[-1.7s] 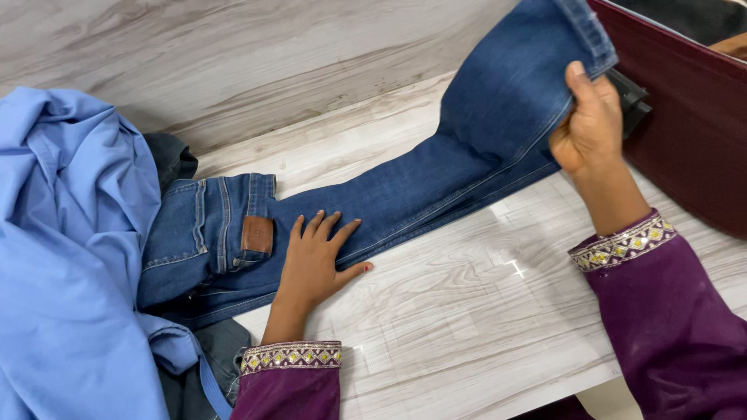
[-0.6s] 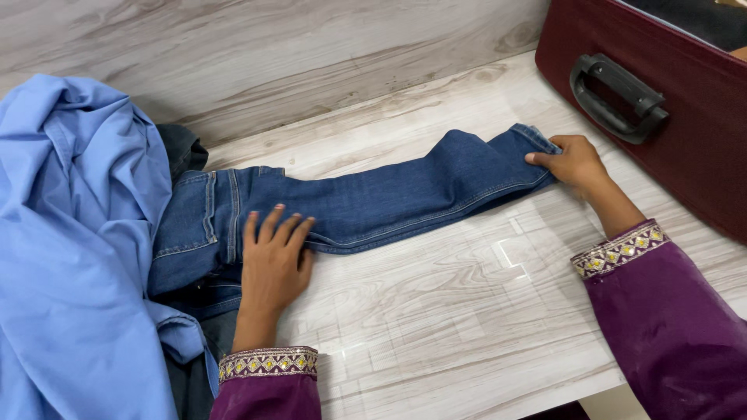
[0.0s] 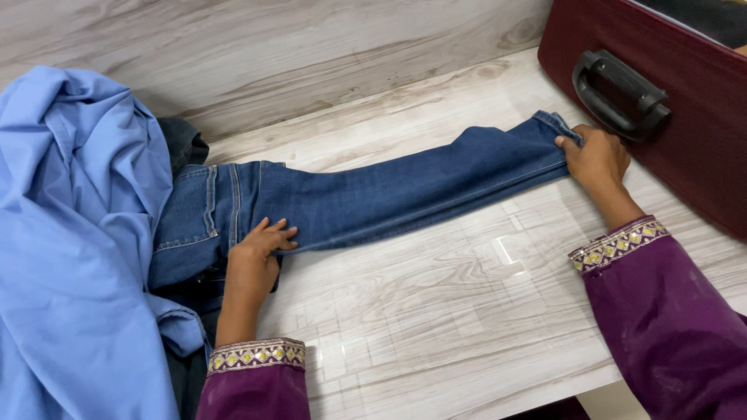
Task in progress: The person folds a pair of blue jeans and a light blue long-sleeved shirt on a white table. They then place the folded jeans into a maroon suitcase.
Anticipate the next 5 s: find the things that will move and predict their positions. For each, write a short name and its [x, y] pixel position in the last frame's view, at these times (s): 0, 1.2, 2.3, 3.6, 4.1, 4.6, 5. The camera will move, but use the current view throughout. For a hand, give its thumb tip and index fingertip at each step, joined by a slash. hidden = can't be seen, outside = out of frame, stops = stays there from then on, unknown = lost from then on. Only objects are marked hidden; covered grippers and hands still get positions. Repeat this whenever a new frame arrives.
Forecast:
blue jeans: [350, 203] [368, 204] [364, 187] [369, 189] [380, 198] [357, 219] [360, 221]
left hand: [274, 251]/[293, 240] [330, 184]/[324, 179] [402, 238]/[393, 217] [388, 221]/[376, 194] [458, 239]/[445, 203] [454, 241]/[435, 203] [441, 236]/[428, 205]
right hand: [558, 139]/[569, 139] [535, 139]/[539, 132] [588, 166]/[599, 149] [556, 165]/[592, 164] [651, 102]/[652, 86] [494, 159]/[491, 138] [445, 229]/[445, 178]

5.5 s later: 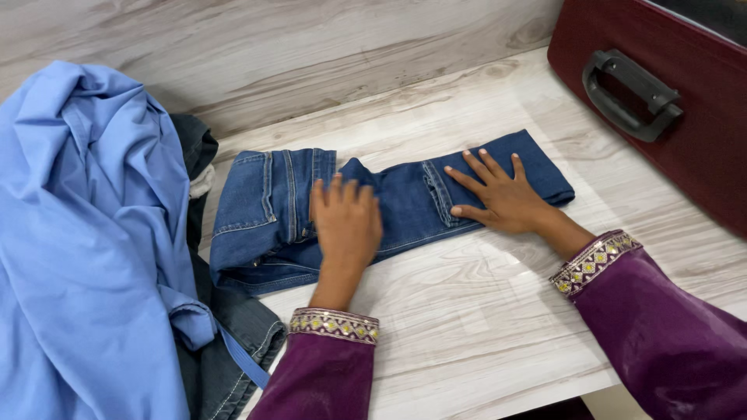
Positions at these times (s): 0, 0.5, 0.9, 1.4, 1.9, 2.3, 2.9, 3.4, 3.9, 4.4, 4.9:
blue jeans: [391, 208] [389, 201] [386, 198] [373, 183] [374, 185] [372, 180] [363, 190] [371, 190] [368, 191] [377, 179] [374, 181]
left hand: [375, 201]/[366, 190] [321, 236]/[300, 188] [253, 204]/[236, 187] [215, 237]/[195, 252] [294, 247]/[269, 218] [250, 240]/[262, 220] [231, 233]/[234, 227] [318, 224]/[301, 195] [314, 237]/[298, 211] [403, 225]/[392, 194] [317, 194]/[334, 182]
right hand: [454, 213]/[450, 170] [485, 179]/[483, 141] [498, 176]/[497, 136] [526, 165]/[532, 126] [480, 209]/[473, 165] [510, 186]/[481, 151] [544, 183]/[484, 164] [534, 194]/[506, 143] [497, 190]/[515, 140] [532, 168]/[534, 140] [427, 155]/[435, 119]

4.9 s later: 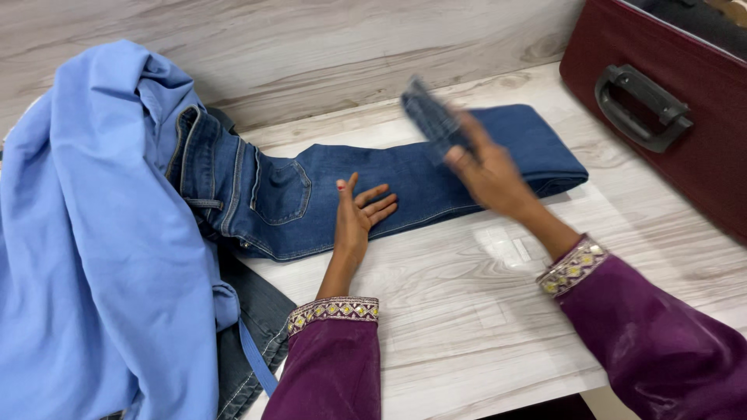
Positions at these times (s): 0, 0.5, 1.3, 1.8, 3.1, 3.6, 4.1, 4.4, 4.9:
blue jeans: [397, 175] [403, 182] [459, 155] [450, 174] [420, 178] [416, 180] [424, 178] [425, 182] [424, 176]
left hand: [340, 183]/[354, 174] [404, 203]/[396, 166] [379, 182]/[370, 141] [336, 183]/[324, 164] [349, 195]/[312, 206] [330, 196]/[309, 196] [377, 196]/[349, 183] [379, 200]/[358, 200] [373, 185]/[354, 178]
right hand: [453, 152]/[463, 118] [396, 267]/[382, 253] [566, 151]/[571, 132] [550, 161]/[562, 150] [518, 175]/[525, 167] [520, 176]/[525, 165] [538, 159]/[544, 143] [544, 158]/[547, 154] [545, 154]/[541, 148]

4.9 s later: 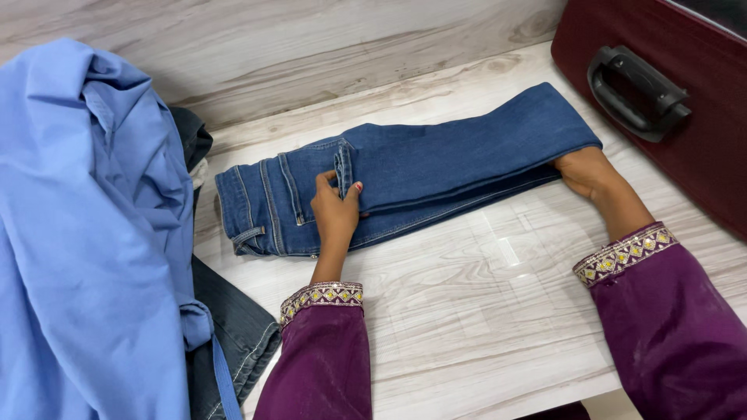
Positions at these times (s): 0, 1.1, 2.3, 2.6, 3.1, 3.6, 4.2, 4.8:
blue jeans: [411, 173] [402, 176] [421, 203] [390, 205] [375, 218] [387, 215] [383, 182] [390, 250]
left hand: [358, 184]/[337, 178] [355, 186]/[340, 164] [277, 210]/[308, 205] [285, 210]/[303, 210] [347, 215]/[323, 179] [311, 234]/[280, 239] [273, 146]/[284, 142] [322, 196]/[286, 203]
right hand: [534, 144]/[530, 138] [540, 140]/[565, 115] [453, 96]/[449, 83] [298, 283]/[293, 252] [388, 210]/[380, 164] [444, 179]/[456, 171] [467, 262]/[433, 225] [387, 288]/[369, 238]

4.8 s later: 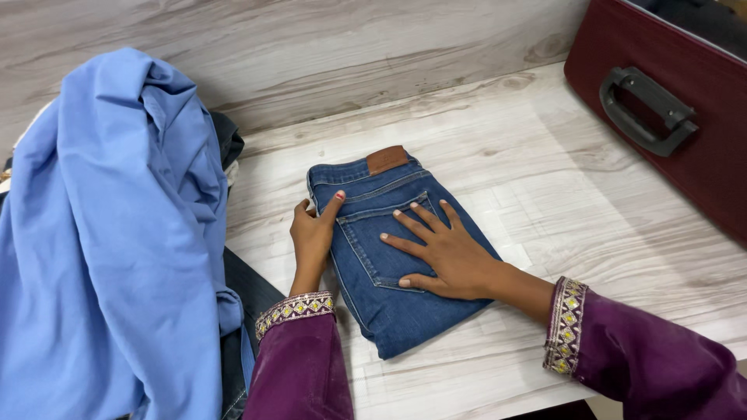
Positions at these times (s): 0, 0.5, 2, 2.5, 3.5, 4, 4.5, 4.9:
blue jeans: [403, 251] [425, 266] outside [732, 1] [727, 8] [662, 11] stops
light blue long-sleeved shirt: [119, 233] [119, 233] [119, 233] [119, 233] [119, 233] [119, 233] [119, 233] [185, 223]
left hand: [341, 197]/[306, 204] [357, 212]/[351, 213] outside [577, 51]/[595, 27] [592, 74]/[592, 76] [595, 157]/[599, 152] [230, 92]/[208, 66] [179, 172]/[124, 155]
right hand: [399, 286]/[384, 238] [456, 281]/[484, 247] outside [711, 20]/outside [663, 108]/[655, 100] [615, 170]/[641, 167] [344, 149]/[342, 166] [219, 144]/[244, 109]

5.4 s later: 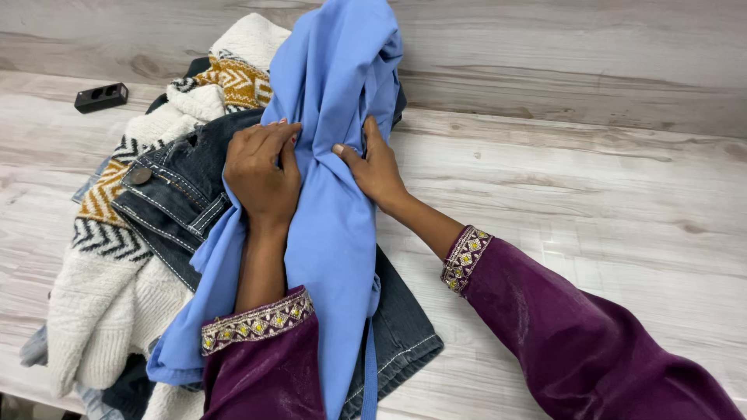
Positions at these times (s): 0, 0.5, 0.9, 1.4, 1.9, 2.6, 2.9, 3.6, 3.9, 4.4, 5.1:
light blue long-sleeved shirt: [321, 192] [351, 192] [464, 214] [472, 226] [542, 230] [532, 233] [520, 215] [543, 208] [540, 197] [538, 195] [526, 230]
left hand: [289, 136]/[297, 127] [420, 201]/[396, 161] [537, 267]/[528, 228] [489, 255]/[456, 222] [540, 270]/[528, 222] [554, 284]/[548, 274] [453, 240]/[452, 227] [456, 264]/[451, 251] [476, 260]/[478, 224] [476, 283]/[482, 256] [474, 216]/[472, 191]
right hand: [334, 148]/[352, 123] [445, 132]/[447, 103] [563, 201]/[579, 187] [496, 261]/[501, 224] [601, 240]/[608, 207] [592, 260]/[583, 241] [638, 241]/[635, 233] [716, 202]/[709, 189] [646, 270]/[638, 238] [659, 227]/[669, 214] [558, 271]/[560, 217]

